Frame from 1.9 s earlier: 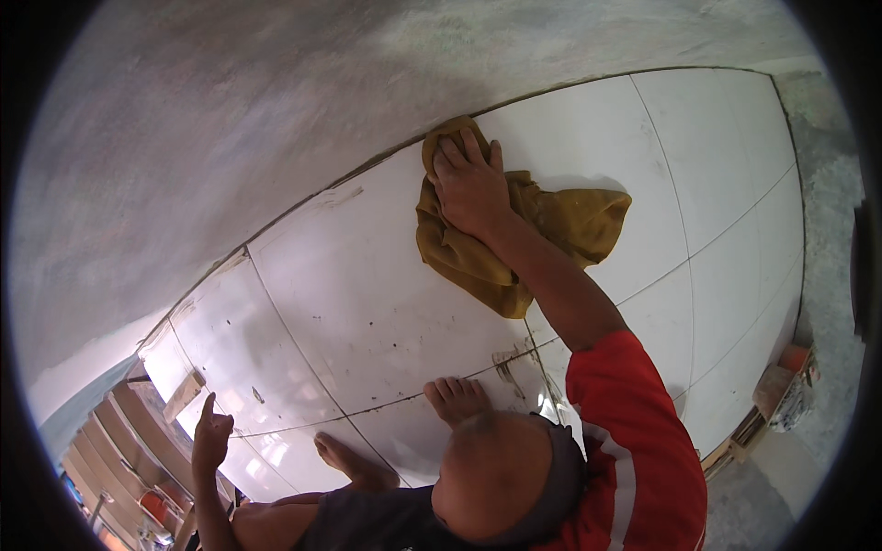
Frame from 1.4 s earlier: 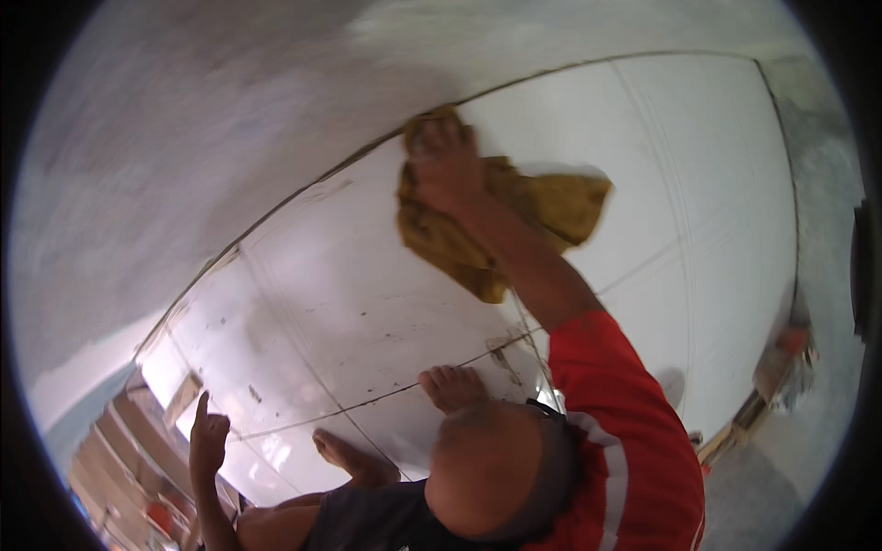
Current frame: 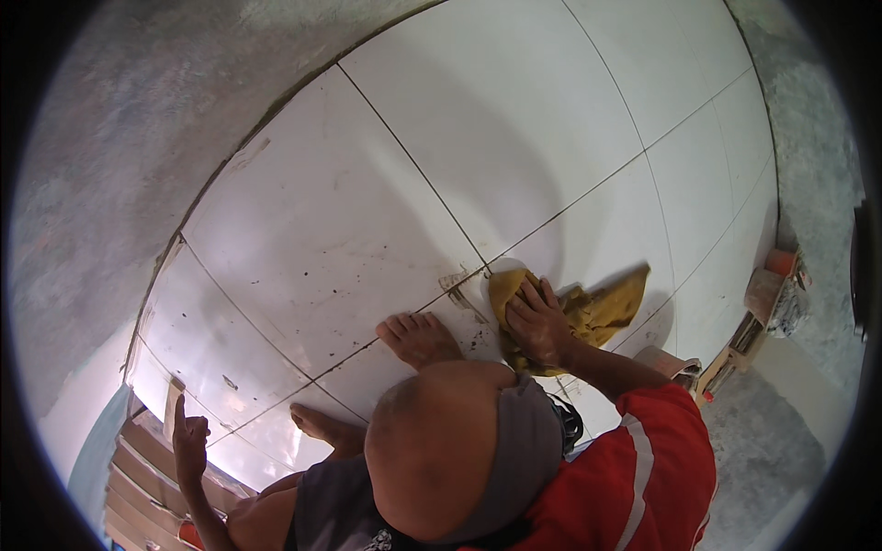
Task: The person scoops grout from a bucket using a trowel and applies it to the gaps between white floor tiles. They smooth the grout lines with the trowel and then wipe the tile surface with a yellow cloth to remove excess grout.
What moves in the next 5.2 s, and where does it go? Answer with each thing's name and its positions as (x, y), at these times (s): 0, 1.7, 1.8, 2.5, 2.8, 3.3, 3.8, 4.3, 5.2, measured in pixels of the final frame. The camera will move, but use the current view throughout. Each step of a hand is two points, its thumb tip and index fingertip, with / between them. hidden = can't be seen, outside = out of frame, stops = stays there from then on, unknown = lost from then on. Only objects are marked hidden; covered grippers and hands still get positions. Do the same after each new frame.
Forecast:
mustard yellow cloth: (562, 317) (498, 318) (496, 319) (377, 205) (405, 162) (339, 208) (292, 256) (277, 334) (367, 321)
left hand: (200, 422)/(180, 394) (230, 455)/(200, 412) (232, 459)/(201, 415) (232, 445)/(200, 402) (225, 444)/(194, 405) (230, 429)/(200, 382) (231, 426)/(203, 381) (244, 407)/(203, 354) (287, 393)/(282, 362)
right hand: (508, 324)/(502, 303) (467, 276)/(485, 247) (452, 282)/(468, 252) (287, 190)/(292, 152) (321, 97)/(349, 68) (249, 193)/(257, 163) (351, 229)/(357, 213) (293, 356)/(289, 338) (415, 263)/(392, 251)

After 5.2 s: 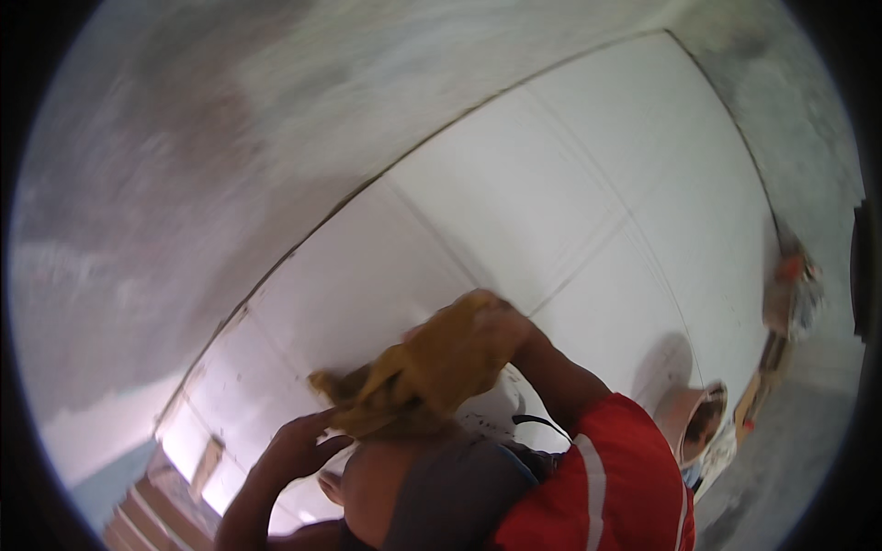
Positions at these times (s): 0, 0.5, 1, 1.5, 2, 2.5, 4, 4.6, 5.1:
mustard yellow cloth: (420, 372) (445, 309) (523, 346) (683, 236) (675, 181) (651, 115) (659, 154) (706, 200) (678, 240)
left hand: (344, 440)/(340, 415) (317, 503)/(309, 465) (401, 349)/(405, 312) (553, 172)/(537, 140) (539, 198)/(524, 158) (535, 202)/(522, 159) (532, 196)/(518, 160) (537, 182)/(523, 146) (543, 176)/(534, 142)
right hand: (458, 323)/(439, 318) (428, 217)/(439, 208) (617, 300)/(608, 296) (742, 219)/(738, 218) (644, 141)/(646, 129) (616, 72)/(607, 64) (604, 104)/(615, 96) (669, 154)/(677, 146) (619, 224)/(629, 208)

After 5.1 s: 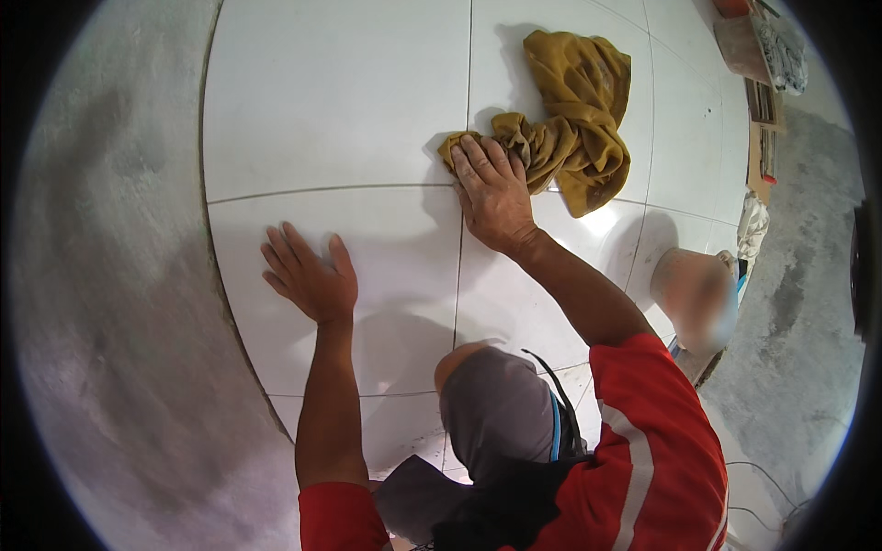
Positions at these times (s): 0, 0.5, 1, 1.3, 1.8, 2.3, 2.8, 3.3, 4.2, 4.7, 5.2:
mustard yellow cloth: (565, 127) (552, 186) (566, 183) (559, 179) (557, 173) (534, 313) (559, 296) (593, 348) (588, 359) (550, 371) (552, 376)
left hand: (331, 238)/(283, 224) (329, 229)/(283, 211) (410, 381)/(381, 362) (405, 436)/(376, 423) (409, 429)/(380, 414) (406, 449)/(384, 434) (401, 511)/(378, 504) (388, 512)/(365, 506) (387, 514)/(363, 508) stops
right hand: (461, 183)/(457, 148) (471, 228)/(451, 204) (477, 219)/(468, 210) (459, 196)/(463, 184) (445, 180)/(444, 165) (488, 345)/(481, 341) (541, 334)/(538, 328) (541, 363)/(530, 361) (525, 370)/(511, 367) (465, 375)/(452, 376) (471, 389)/(471, 391)

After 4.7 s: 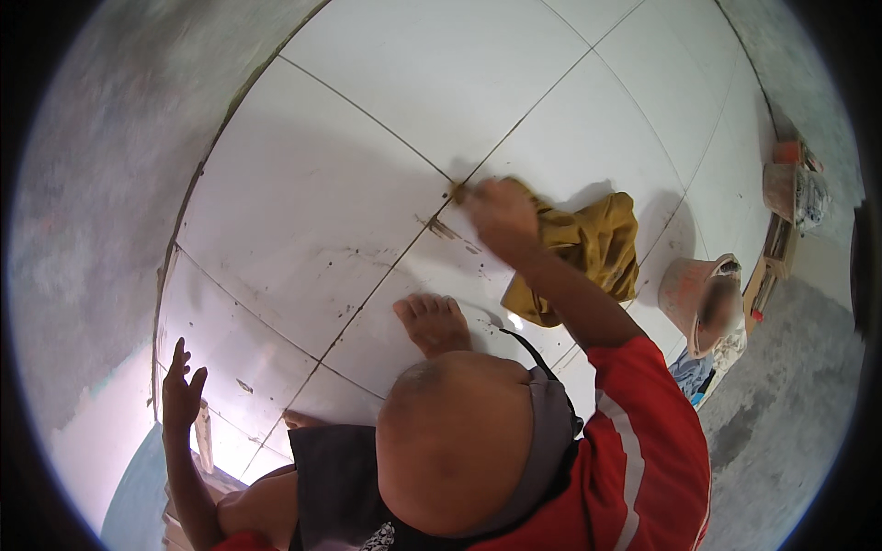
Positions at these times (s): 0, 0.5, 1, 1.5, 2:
mustard yellow cloth: (576, 252) (574, 261) (570, 256) (565, 260) (554, 253)
right hand: (477, 206)/(464, 194) (466, 234)/(466, 234) (462, 210)/(465, 215) (452, 223)/(454, 225) (431, 231)/(435, 232)

